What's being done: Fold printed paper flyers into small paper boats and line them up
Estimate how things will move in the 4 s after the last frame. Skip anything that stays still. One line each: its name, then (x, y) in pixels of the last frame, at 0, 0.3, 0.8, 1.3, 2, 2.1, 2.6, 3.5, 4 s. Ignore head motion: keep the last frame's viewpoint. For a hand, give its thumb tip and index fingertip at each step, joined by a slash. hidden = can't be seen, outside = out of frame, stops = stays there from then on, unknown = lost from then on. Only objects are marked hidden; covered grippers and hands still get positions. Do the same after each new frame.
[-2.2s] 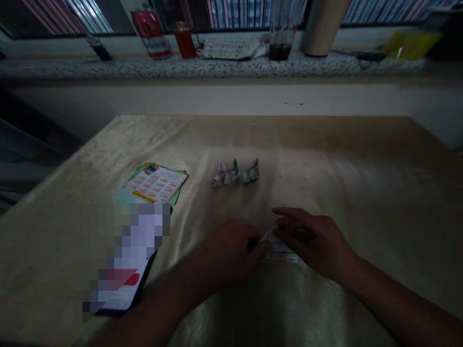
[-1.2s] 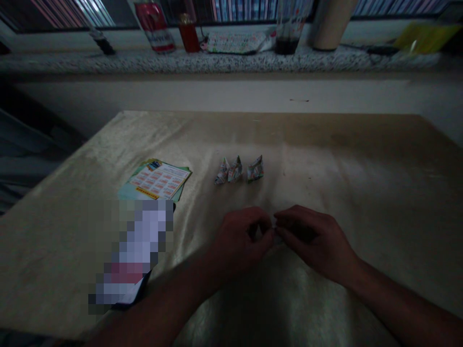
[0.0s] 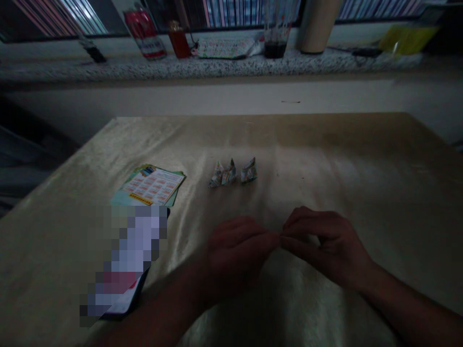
folded printed paper flyer: (280, 236) (284, 232) (279, 237) (303, 224) (274, 238) stops
left hand: (272, 246)/(284, 246) (262, 243)/(278, 243) (272, 234)/(277, 234) (244, 221)/(247, 226) (269, 250)/(269, 247) (268, 247)/(268, 247) (267, 243)/(266, 243) (261, 238)/(249, 240) (254, 242)/(257, 233)
right hand: (281, 242)/(281, 248) (297, 223)/(299, 235) (287, 236)/(278, 234) (315, 216)/(311, 214) (281, 254)/(272, 241) (282, 253)/(271, 243) (283, 250)/(269, 242) (290, 235)/(298, 238) (292, 243)/(286, 235)

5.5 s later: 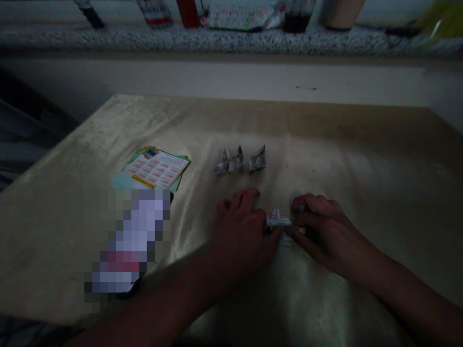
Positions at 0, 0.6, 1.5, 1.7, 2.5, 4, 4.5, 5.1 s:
left hand: (283, 229)/(265, 227) (279, 229)/(263, 230) (255, 233)/(256, 223) (262, 241)/(266, 226) (266, 231)/(259, 237) (259, 234)/(251, 240) (259, 236)/(262, 223) (272, 223)/(272, 220)
right hand: (291, 231)/(293, 231) (286, 231)/(294, 234) (301, 230)/(297, 222) (292, 232)/(292, 227) (288, 230)/(286, 234) unknown

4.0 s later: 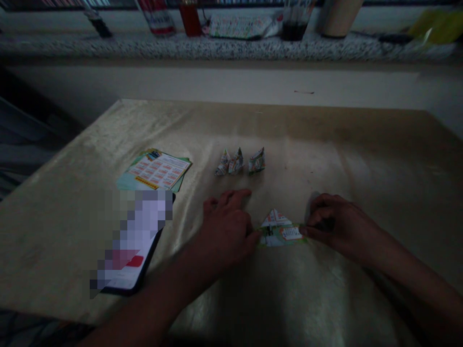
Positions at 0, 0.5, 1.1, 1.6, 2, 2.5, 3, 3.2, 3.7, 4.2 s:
folded printed paper flyer: (278, 229) (277, 228) (280, 218) (272, 227) (275, 228) (276, 219) (285, 206) (287, 207) (286, 208) (282, 206)
left hand: (258, 234)/(251, 240) (258, 236)/(261, 223) (270, 223)/(271, 219) (283, 239)/(281, 233) (281, 236)/(274, 243) (276, 229)/(274, 213) (258, 209)/(255, 211) (259, 208)/(257, 202) (264, 208)/(264, 213) (262, 206)/(260, 208)

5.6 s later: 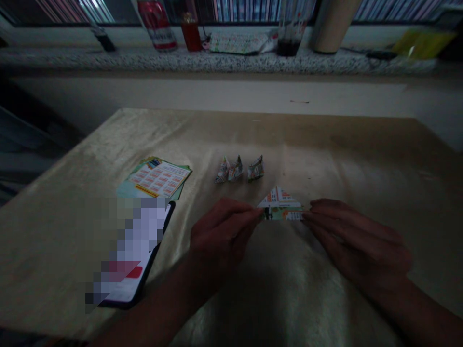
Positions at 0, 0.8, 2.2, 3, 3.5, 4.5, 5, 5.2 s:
folded printed paper flyer: (281, 206) (275, 228) (284, 244) (280, 244) (292, 243) (286, 227) (287, 213) (287, 214)
left hand: (256, 219)/(265, 215) (268, 228)/(270, 219) (277, 243)/(284, 249) (262, 242)/(275, 233) (261, 241)/(271, 231) (260, 221)/(268, 219) (262, 219)/(263, 219) (267, 224)/(267, 225)
right hand: (311, 221)/(304, 220) (296, 228)/(295, 229) (285, 241)/(286, 246) (296, 236)/(288, 237) (307, 229)/(303, 225) (308, 227)/(297, 228) (307, 218)/(301, 230) (308, 217)/(305, 227)

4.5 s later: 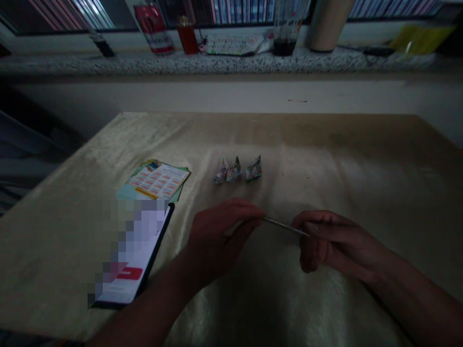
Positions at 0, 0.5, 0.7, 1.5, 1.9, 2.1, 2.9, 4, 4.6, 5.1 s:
folded printed paper flyer: (284, 227) (285, 213) (285, 214) (283, 215) (281, 219) (278, 221) (278, 221) (288, 228) (297, 233) (293, 251)
left hand: (258, 221)/(265, 219) (260, 220)/(261, 219) (265, 225)/(265, 225) (261, 223)/(267, 220) (264, 229)/(269, 219) (267, 230)/(269, 218) (273, 231)/(272, 215) (283, 250)/(286, 241) (285, 249)/(307, 231) (270, 255)/(277, 258)
right hand: (306, 227)/(295, 228) (305, 218)/(300, 230) (306, 217)/(304, 227) (309, 218)/(306, 219) (299, 229)/(299, 227) (295, 230)/(295, 228) (290, 235)/(291, 226) (284, 232)/(290, 227) (291, 226)/(291, 233) (303, 263)/(285, 254)

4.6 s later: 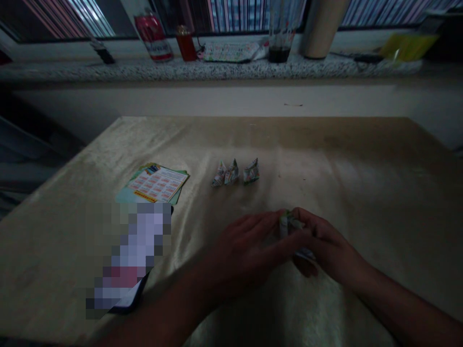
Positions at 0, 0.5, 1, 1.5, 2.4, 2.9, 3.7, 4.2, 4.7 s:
folded printed paper flyer: (293, 233) (290, 252) (289, 254) (287, 232) (279, 227) (280, 237) (283, 239) (284, 223) (287, 222)
left hand: (281, 250)/(302, 231) (267, 256)/(274, 259) (269, 254)/(276, 258) (275, 245)/(283, 244) (278, 235)/(278, 221) (281, 238)/(280, 241) (276, 236)/(277, 237) (269, 229)/(272, 217) (266, 230)/(271, 224)
right hand: (286, 227)/(288, 234) (299, 263)/(282, 254) (298, 257)/(283, 259) (297, 252)/(285, 243) (291, 234)/(289, 225) (283, 244)/(277, 241) (290, 235)/(289, 234) (302, 229)/(297, 230) (304, 232)/(303, 233)

